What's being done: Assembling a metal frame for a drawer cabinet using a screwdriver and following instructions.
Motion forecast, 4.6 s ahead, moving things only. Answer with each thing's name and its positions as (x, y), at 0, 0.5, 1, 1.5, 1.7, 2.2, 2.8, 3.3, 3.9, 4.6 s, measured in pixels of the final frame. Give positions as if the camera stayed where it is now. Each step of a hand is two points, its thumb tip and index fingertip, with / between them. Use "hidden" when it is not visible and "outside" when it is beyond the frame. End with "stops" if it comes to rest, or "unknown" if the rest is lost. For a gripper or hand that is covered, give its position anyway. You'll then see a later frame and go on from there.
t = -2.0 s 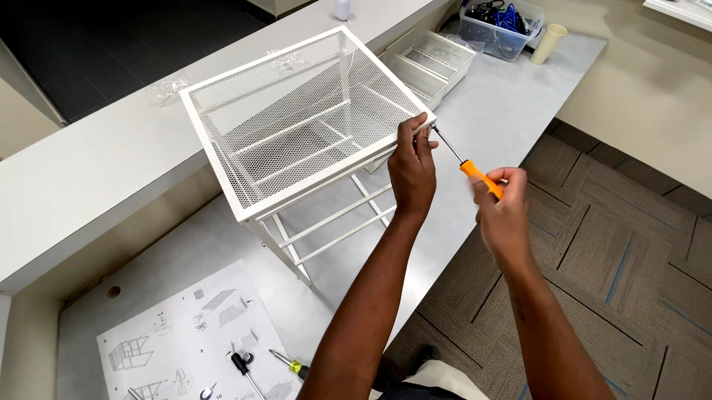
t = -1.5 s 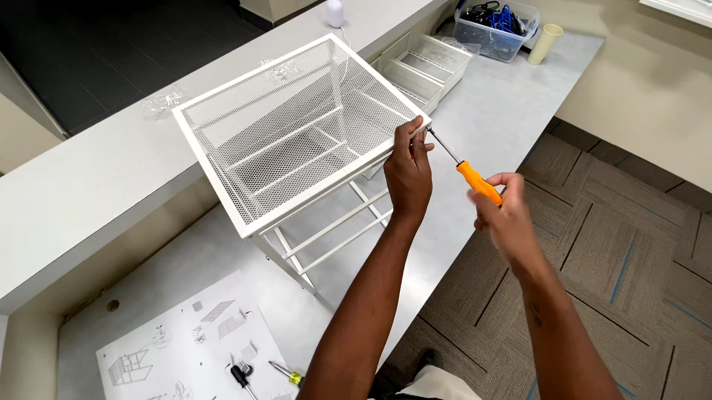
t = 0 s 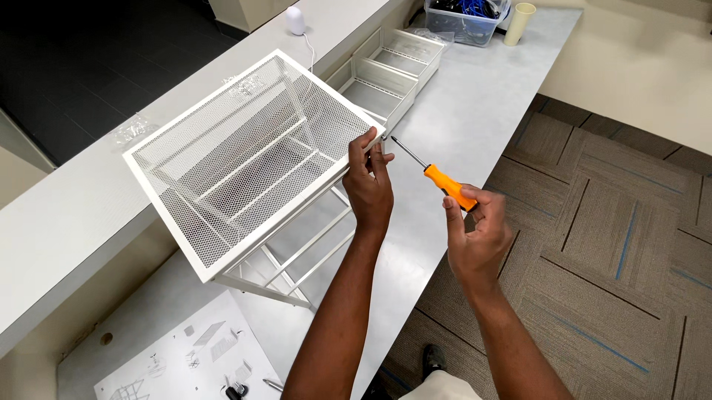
right hand: (453, 201)/(470, 193) (449, 201)/(465, 194) (447, 198)/(463, 192) (450, 196)/(457, 185) (451, 192)/(456, 172) (439, 197)/(447, 174) (455, 184)/(455, 164) (447, 178)/(440, 174) (428, 189)/(443, 177) (434, 179)/(440, 178)

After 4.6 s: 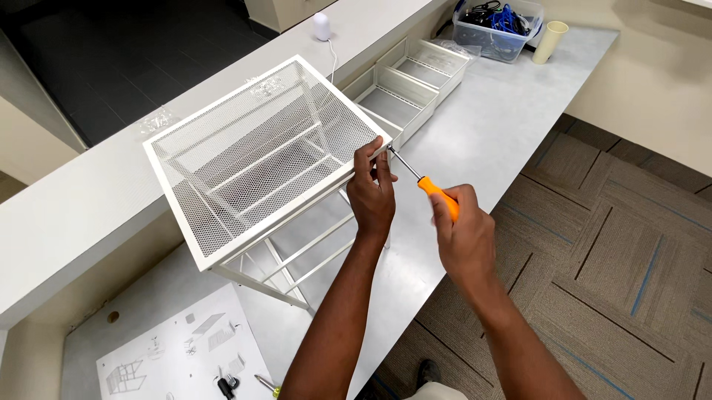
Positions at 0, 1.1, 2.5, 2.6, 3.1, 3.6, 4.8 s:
orange-handled screwdriver: (431, 189) (440, 175) (447, 173) (449, 176) (447, 179) stops
small dark screw: (392, 149) (396, 139) (404, 138) stops
left hand: (381, 153)/(380, 140) (388, 145)/(385, 131) (394, 143)/(391, 129) (394, 143)/(392, 130) (394, 146)/(392, 131) (395, 150)/(393, 133) (396, 154)/(393, 138)
right hand: (435, 198)/(442, 198) (448, 168)/(443, 182) (451, 174)/(447, 181) (446, 184)/(453, 179) (446, 184)/(450, 183) (447, 179)/(435, 187) (439, 183)/(439, 179)

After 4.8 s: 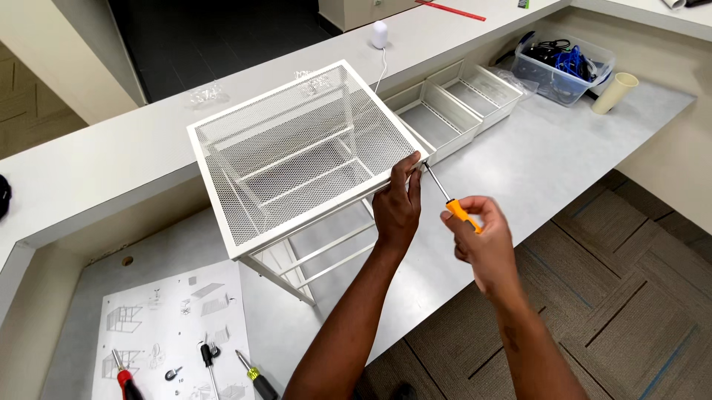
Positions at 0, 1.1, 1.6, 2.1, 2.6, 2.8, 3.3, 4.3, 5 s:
orange-handled screwdriver: (457, 209) (457, 205) (453, 198) (459, 214) (390, 351) (366, 392) outside outside (304, 364)
left hand: (416, 171)/(416, 155) (412, 173)/(413, 155) (412, 173)/(412, 155) (413, 203)/(412, 166) (295, 368)/(290, 351) outside (193, 394)/(181, 393) (208, 373)/(200, 372) (264, 329)/(268, 323)
right hand: (450, 209)/(453, 206) (465, 192)/(461, 188) (449, 202)/(455, 195) (460, 210)/(460, 208) (389, 348)/(387, 344) (365, 392)/(365, 386) outside outside/(321, 395) (297, 370)/(301, 354)

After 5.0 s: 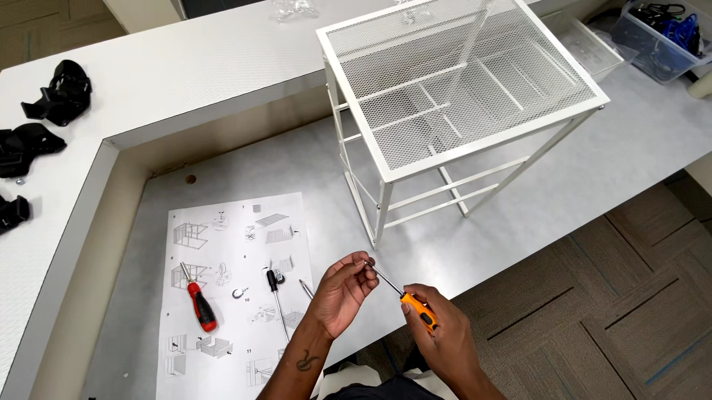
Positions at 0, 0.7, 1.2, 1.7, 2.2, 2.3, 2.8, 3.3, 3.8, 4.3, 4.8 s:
orange-handled screwdriver: (412, 302) (418, 293) (423, 284) (421, 267) (414, 246) (414, 245) (415, 242) (419, 236) (433, 241) (440, 247) (438, 250)
small dark screw: (368, 264) (377, 251) (383, 243) (396, 212) (388, 189) (387, 186) (388, 183) (389, 176) (400, 180) (407, 188) (405, 186)
left hand: (364, 263)/(366, 258) (371, 246)/(373, 244) (380, 233)/(381, 234) (391, 202)/(378, 196) (386, 182)/(374, 179) (386, 180)/(374, 175) (387, 178)/(384, 169) (385, 172)/(384, 166) (393, 174)/(394, 174) (393, 175)/(396, 184) (402, 180)/(391, 183)
right hand: (407, 307)/(405, 293) (414, 296)/(413, 281) (417, 288)/(416, 271) (415, 269)/(414, 253) (410, 247)/(408, 236) (409, 246)/(407, 234) (410, 236)/(411, 225) (418, 241)/(421, 225) (432, 249)/(439, 230) (434, 252)/(436, 234) (434, 257)/(436, 233)

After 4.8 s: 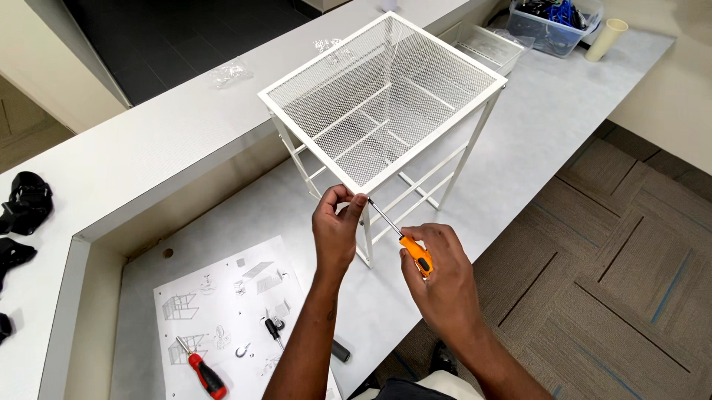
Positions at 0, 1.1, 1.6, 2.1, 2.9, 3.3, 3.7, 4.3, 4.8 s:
orange-handled screwdriver: (409, 246) (417, 246) (420, 244) (437, 237) (445, 235) (439, 237) (441, 238) (441, 242) (446, 236)
small dark screw: (368, 200) (374, 201) (380, 196) (396, 199) (396, 199) (394, 196) (398, 197) stops
left hand: (363, 196)/(356, 202) (369, 198)/(360, 203) (366, 196)/(365, 198) (380, 187)/(381, 196) (386, 194)/(383, 202) (387, 193)/(382, 199) (383, 181)/(380, 197) stops
right hand: (408, 252)/(403, 231) (413, 248)/(411, 237) (415, 248)/(417, 227) (434, 241)/(441, 223) (442, 245)/(453, 232) (441, 254)/(455, 240) (450, 239)/(443, 249) (451, 237)/(435, 243) (455, 245)/(449, 241)

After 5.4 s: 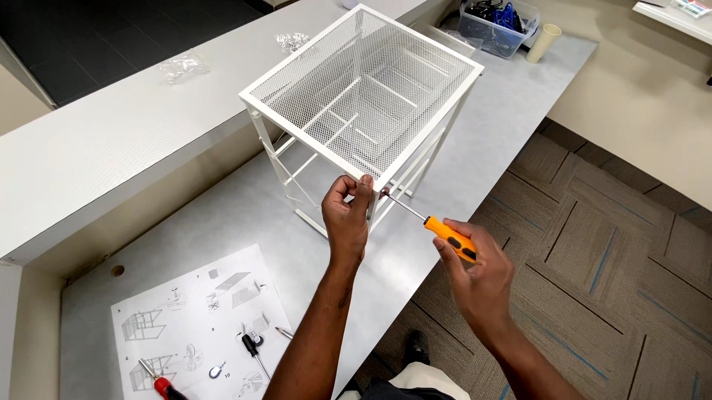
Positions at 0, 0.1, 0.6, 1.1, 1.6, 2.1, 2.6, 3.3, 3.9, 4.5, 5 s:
orange-handled screwdriver: (438, 228) (434, 229) (436, 232) (431, 236) (431, 234) (433, 233) (425, 236) (428, 234) (436, 235) (428, 230) (429, 235)
right hand: (440, 239)/(448, 227) (448, 230)/(441, 229) (449, 226)/(442, 235) (434, 245)/(441, 234) (431, 246)/(440, 228) (435, 240)/(438, 231) (429, 232)/(416, 239) (428, 237)/(422, 237) (434, 240)/(436, 221) (428, 235)/(430, 219) (420, 245)/(430, 231)

